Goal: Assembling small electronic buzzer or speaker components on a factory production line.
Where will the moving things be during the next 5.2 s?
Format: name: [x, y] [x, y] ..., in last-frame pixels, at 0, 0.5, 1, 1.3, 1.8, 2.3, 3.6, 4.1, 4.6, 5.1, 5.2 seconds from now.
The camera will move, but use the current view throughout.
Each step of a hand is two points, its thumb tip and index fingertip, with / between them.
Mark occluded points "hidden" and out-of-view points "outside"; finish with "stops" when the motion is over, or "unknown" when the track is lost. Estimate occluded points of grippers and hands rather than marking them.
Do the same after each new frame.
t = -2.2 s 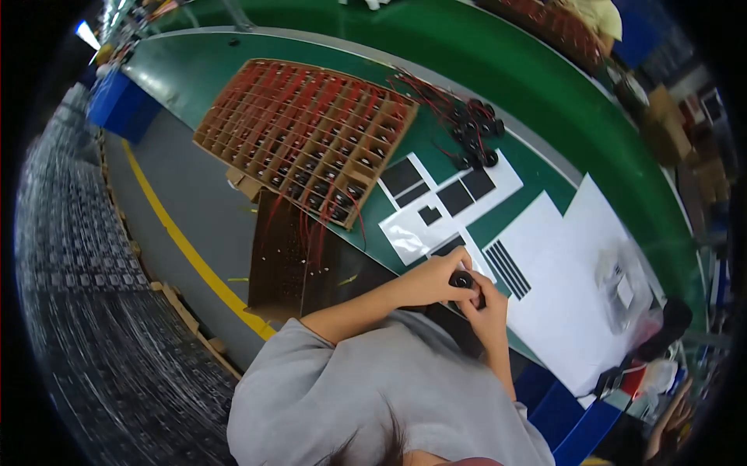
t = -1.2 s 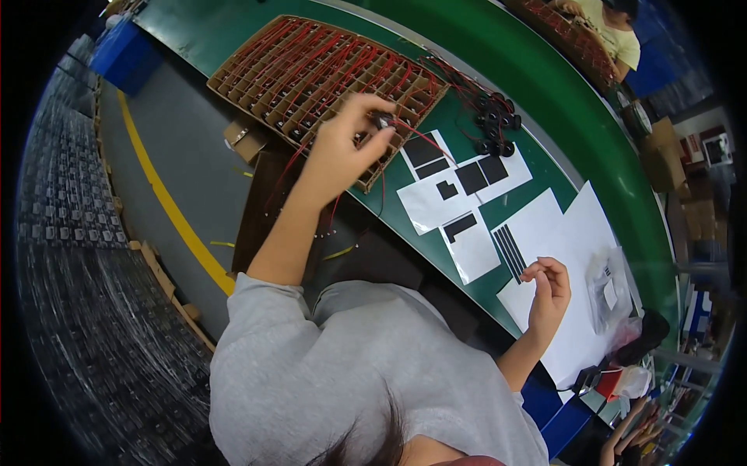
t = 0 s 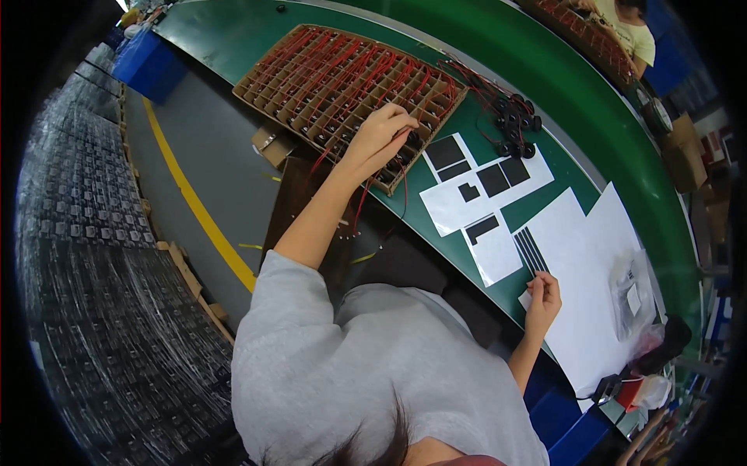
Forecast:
round black speaker with red wire: hidden hidden hidden [361, 98] [493, 172] [505, 219] stops
thin black adhesive foam strip: [537, 249] [537, 249] [537, 249] [537, 249] [537, 249] [537, 249] [537, 249] [537, 249] [571, 277] [600, 325] [595, 320]
left hand: [408, 133]/[414, 127] [345, 133]/[360, 120] [396, 116]/[388, 112] [362, 73]/[368, 81] [510, 183]/[513, 163] [517, 220]/[516, 220] [526, 225]/[522, 222] [521, 227]/[516, 223] [520, 226]/[516, 222] [521, 224]/[520, 219] [521, 226]/[523, 219]
right hand: [538, 279]/[536, 273] [538, 281]/[537, 275] [537, 281]/[535, 277] [530, 280]/[530, 275] [531, 253]/[540, 237] [515, 245]/[522, 229] [521, 240]/[528, 224] [532, 235]/[532, 239] [591, 271]/[573, 288] [620, 319]/[607, 319] [612, 312]/[602, 309]

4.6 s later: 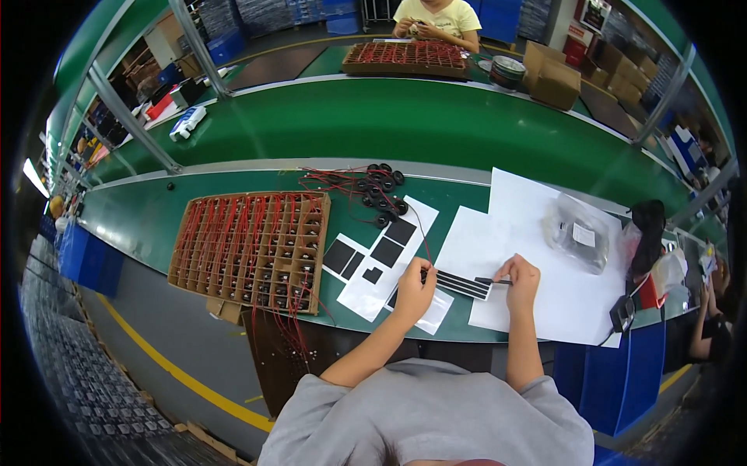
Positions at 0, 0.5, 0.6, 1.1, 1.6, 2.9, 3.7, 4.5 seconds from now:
round black speaker with red wire: [424, 275] [421, 274] [418, 275] [383, 306] [384, 302] [430, 330] [433, 327] [425, 323]
thin black adhesive foam strip: [493, 281] [547, 295] [536, 297] [517, 290] [505, 296] [437, 332] [438, 328] [431, 325]
left hand: [433, 269]/[428, 269] [431, 268]/[429, 264] [429, 271]/[428, 264] [387, 295]/[392, 285] [388, 310]/[388, 288] [419, 324]/[432, 321] [420, 318]/[436, 318] [428, 323]/[428, 318]
right hand: [518, 255]/[512, 279] [572, 268]/[561, 278] [559, 270]/[549, 275] [517, 286]/[518, 275] [503, 286]/[500, 265] [446, 335]/[446, 329] [448, 330]/[449, 328] [435, 328]/[441, 318]

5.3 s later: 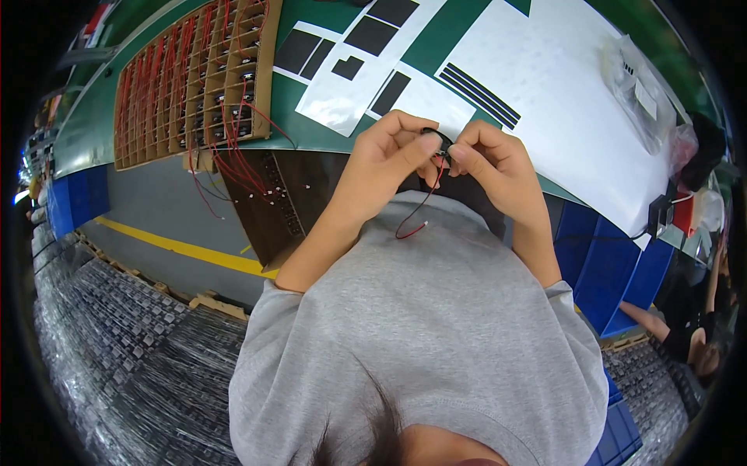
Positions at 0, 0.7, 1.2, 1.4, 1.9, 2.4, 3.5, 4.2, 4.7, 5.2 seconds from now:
left hand: [432, 132]/[439, 133] [420, 136]/[429, 145] [413, 127]/[441, 139] [415, 118]/[431, 127] [431, 133]/[428, 135] [434, 133]/[440, 123] [429, 131]/[446, 132] [426, 130]/[431, 130] [417, 125]/[434, 133] [410, 117]/[438, 109]
right hand: [452, 152]/[456, 160] [454, 158]/[455, 168] [447, 152]/[454, 162] [456, 148]/[458, 158] [447, 147]/[452, 155] [449, 148]/[464, 159] [448, 148]/[455, 159] [453, 150]/[458, 158] [453, 149]/[457, 155] [431, 159]/[449, 107]

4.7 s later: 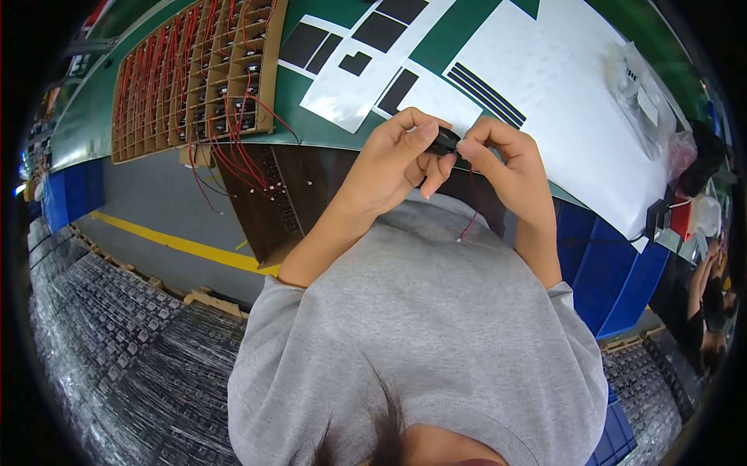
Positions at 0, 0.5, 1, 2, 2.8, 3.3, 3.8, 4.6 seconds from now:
round black speaker with red wire: [442, 141] [440, 134] [431, 141] [418, 137] [383, 160] [388, 155] [384, 139] [383, 130]
small black adhesive foam pad: hidden hidden hidden hidden hidden [368, 46] [370, 42] [392, 127]
left hand: [425, 123]/[442, 131] [419, 114]/[446, 108] [414, 108]/[432, 94] [448, 140]/[442, 127] [413, 169]/[407, 165] [403, 168]/[392, 145] [364, 120]/[401, 164] [364, 116]/[416, 145]
right hand: [460, 148]/[464, 154] [438, 157]/[458, 105] [428, 164]/[438, 102] [450, 138]/[440, 94] [372, 59]/[365, 49] [368, 53]/[366, 46] [375, 44]/[378, 42] [401, 125]/[395, 128]

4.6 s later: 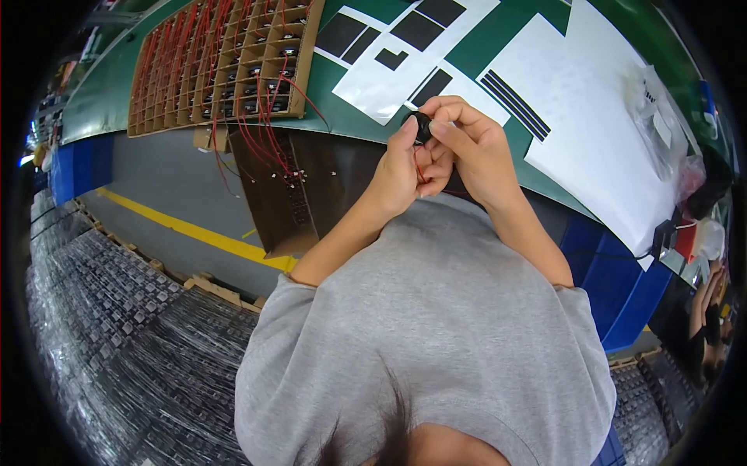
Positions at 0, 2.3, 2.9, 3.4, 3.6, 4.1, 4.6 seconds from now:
round black speaker with red wire: hidden hidden hidden [362, 56] [473, 85] stops
left hand: [401, 111]/[447, 145] [258, 48]/[245, 48] [236, 29]/[227, 37] [371, 28]/[375, 12] [481, 71]/[485, 61] [486, 75]/[485, 71] [485, 76]/[481, 75]
right hand: [437, 124]/[430, 127] [471, 141]/[467, 144] [471, 142]/[467, 145] [497, 90]/[494, 67] [496, 86]/[493, 68] [506, 86]/[499, 69] [503, 87]/[501, 73]

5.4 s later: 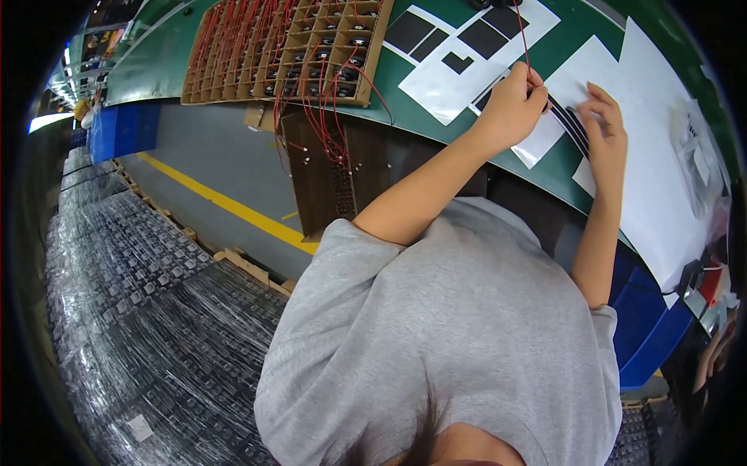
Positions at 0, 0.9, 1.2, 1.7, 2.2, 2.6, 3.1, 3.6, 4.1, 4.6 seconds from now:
round black speaker with red wire: [536, 97] [524, 130] [527, 148] [534, 158] [532, 160] [533, 163] [537, 154] [546, 144] [547, 155] [543, 149]
thin black adhesive foam strip: [575, 121] [577, 165] [567, 181] [574, 177] [549, 171] [546, 163] [548, 164] [566, 166] [561, 161] [557, 160]
left hand: [545, 90]/[539, 89] [524, 106]/[543, 108] [534, 126]/[543, 132] [533, 123]/[544, 148] [546, 127]/[537, 155] [549, 133]/[533, 159] [556, 144]/[541, 151] [560, 151]/[546, 137] [553, 137]/[542, 145] [561, 155]/[546, 147]
right hand: [586, 111]/[583, 106] [578, 175]/[580, 136] [564, 177]/[560, 165] [571, 178]/[570, 164] [551, 180]/[549, 172] [548, 176]/[547, 173] [550, 165]/[560, 165] [560, 176]/[564, 179] [561, 170]/[564, 172] [558, 167]/[562, 170]

